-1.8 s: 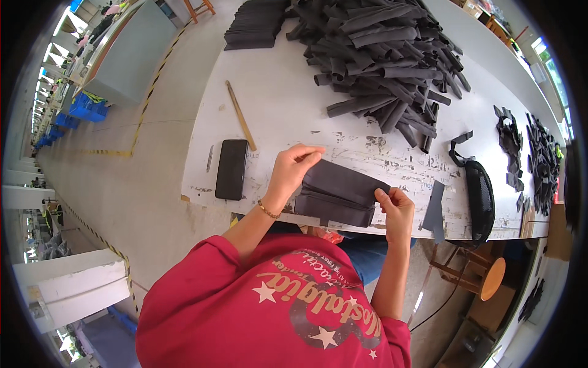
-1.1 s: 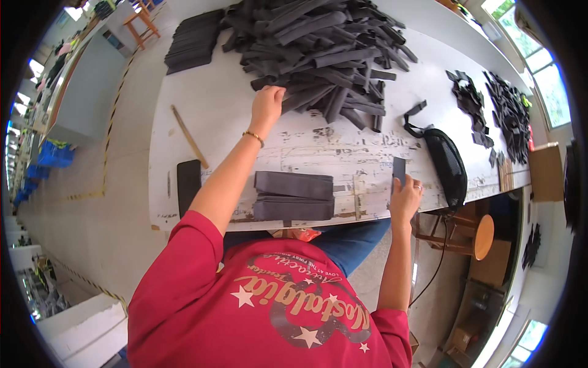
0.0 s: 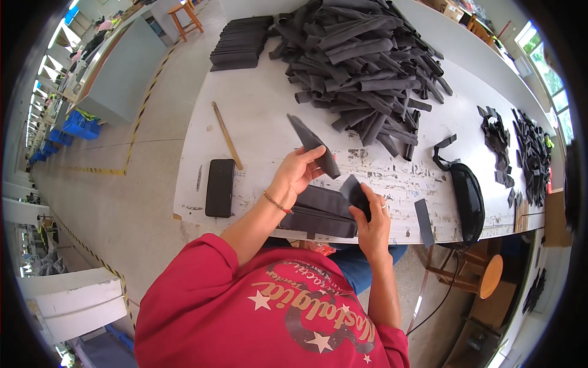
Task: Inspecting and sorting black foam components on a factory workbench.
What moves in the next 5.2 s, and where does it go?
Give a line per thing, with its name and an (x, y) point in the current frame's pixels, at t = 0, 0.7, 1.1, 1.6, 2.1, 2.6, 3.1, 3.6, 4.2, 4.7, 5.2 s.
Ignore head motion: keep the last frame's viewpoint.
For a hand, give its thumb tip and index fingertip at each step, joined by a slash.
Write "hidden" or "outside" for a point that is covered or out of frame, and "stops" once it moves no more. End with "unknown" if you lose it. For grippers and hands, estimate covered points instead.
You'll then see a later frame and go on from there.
dark gray fabric sleeve: (313, 146) (325, 157) (324, 153) (317, 160) (309, 154) (311, 155) (309, 157) (308, 161) (305, 167) (303, 164) (312, 167)
flat black insert strip: (357, 197) (379, 200) (380, 201) hidden hidden hidden hidden hidden hidden hidden hidden
left hand: (323, 147)/(323, 148) (333, 158)/(337, 160) (339, 159)/(342, 155) (341, 160)/(349, 166) (339, 164)/(348, 171) (333, 155)/(345, 162) (334, 164)/(347, 168) (301, 131)/(311, 132) (307, 135)/(314, 145) (300, 133)/(307, 143) (292, 129)/(303, 140)
right hand: (352, 210)/(365, 189) (367, 201)/(366, 189) (359, 198)/(363, 181) (341, 199)/(347, 191) (341, 200)/(348, 192) (348, 202)/(354, 202) (343, 199)/(348, 197) (340, 200)/(346, 199) (337, 201)/(343, 200) (333, 198)/(340, 194) (347, 183)/(345, 182)

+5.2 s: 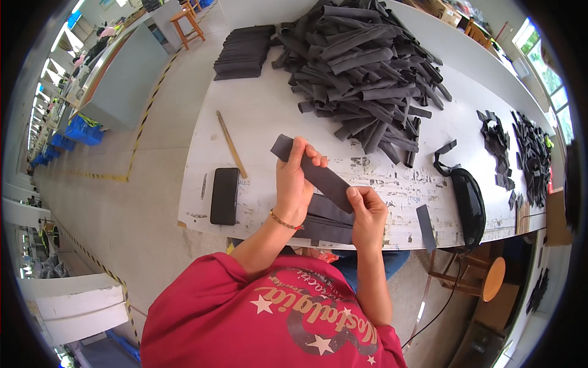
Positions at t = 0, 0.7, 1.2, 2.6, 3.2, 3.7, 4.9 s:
dark gray fabric sleeve: (319, 176) (327, 209) (342, 212) stops
dark gray fabric sleeve: hidden hidden hidden (340, 160) (341, 163) (331, 173) (317, 157)
flat black insert strip: (426, 228) (426, 228) (421, 222) (382, 211) (399, 221) hidden hidden
left hand: (298, 139)/(308, 149) (309, 180)/(305, 179) (367, 127)/(364, 127) (348, 158)/(352, 162) (358, 172)/(361, 170) (356, 177)/(364, 179) (351, 172)/(362, 172)
right hand: (351, 191)/(349, 190) (359, 212)/(367, 208) (414, 231)/(422, 223) (371, 217)/(377, 199) (368, 208)/(382, 186) (360, 211)/(369, 200) (351, 208)/(356, 199)

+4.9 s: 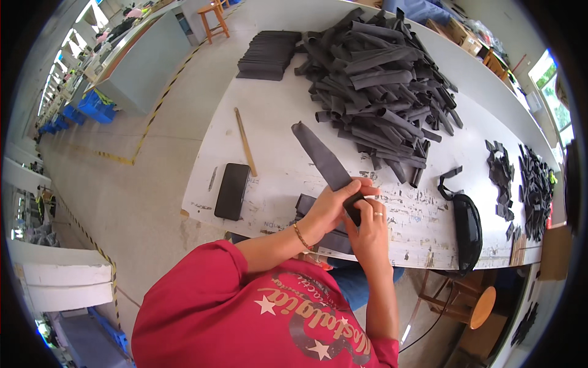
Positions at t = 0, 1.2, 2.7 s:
dark gray fabric sleeve: (327, 164) (328, 181) (342, 193)
left hand: (358, 182)/(368, 183) (341, 181)/(357, 187) (317, 168)/(324, 162)
right hand: (354, 217)/(361, 208) (359, 228)/(366, 226) (369, 236)/(369, 230)

